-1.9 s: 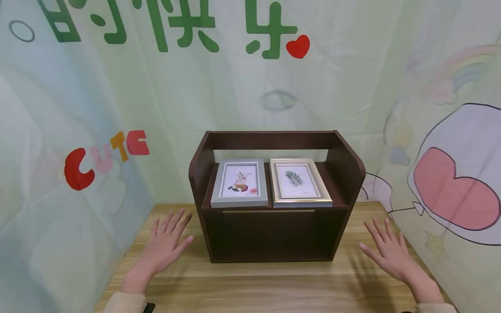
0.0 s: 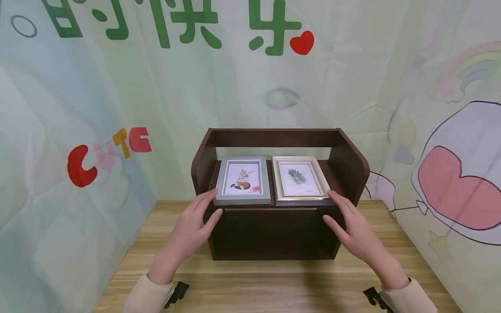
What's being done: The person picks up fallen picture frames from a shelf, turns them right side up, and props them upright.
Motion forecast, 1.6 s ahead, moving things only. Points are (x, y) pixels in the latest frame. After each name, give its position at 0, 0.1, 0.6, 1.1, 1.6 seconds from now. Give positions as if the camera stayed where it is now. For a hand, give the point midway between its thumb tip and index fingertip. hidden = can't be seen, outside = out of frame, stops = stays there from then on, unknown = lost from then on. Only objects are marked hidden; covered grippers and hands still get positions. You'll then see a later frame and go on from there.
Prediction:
left hand: (211, 201) (213, 198) (214, 188) (217, 181) (217, 179)
right hand: (315, 204) (312, 202) (293, 188) (267, 179) (256, 175)

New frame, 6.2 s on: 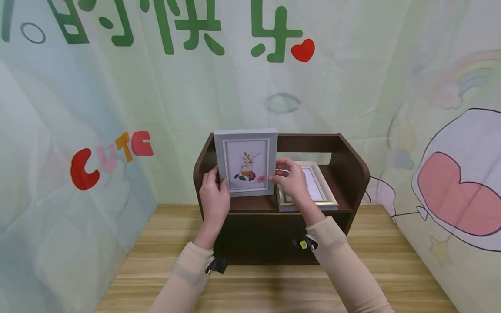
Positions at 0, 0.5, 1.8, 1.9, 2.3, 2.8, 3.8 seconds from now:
left hand: (214, 172) (216, 174) (226, 185) (227, 185) (231, 186) (236, 187) (245, 190)
right hand: (262, 170) (267, 165) (264, 139) (263, 139) (257, 136) (252, 134) (243, 138)

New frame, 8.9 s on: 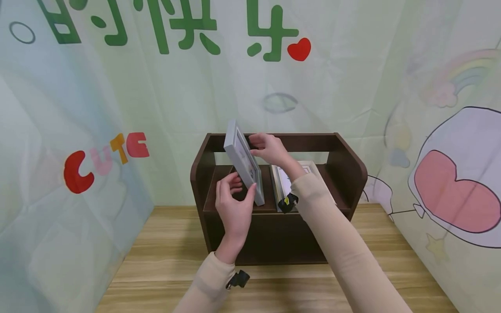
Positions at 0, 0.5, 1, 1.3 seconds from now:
left hand: (239, 178) (240, 177) (233, 177) (226, 176)

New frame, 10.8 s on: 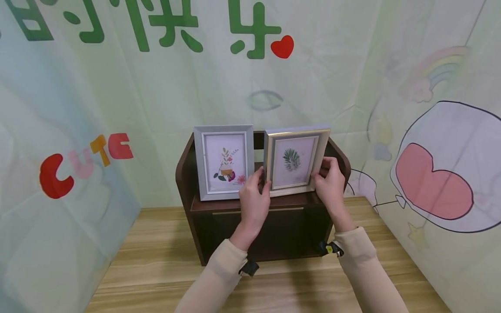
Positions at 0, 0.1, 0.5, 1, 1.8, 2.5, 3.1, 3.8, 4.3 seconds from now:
left hand: (258, 174) (258, 174) (259, 174) (260, 178) (263, 180) (267, 181) (268, 181) (271, 181) (273, 181)
right hand: (307, 166) (307, 166) (307, 165) (305, 164) (300, 157) (309, 145) (305, 135) (291, 135) (282, 138)

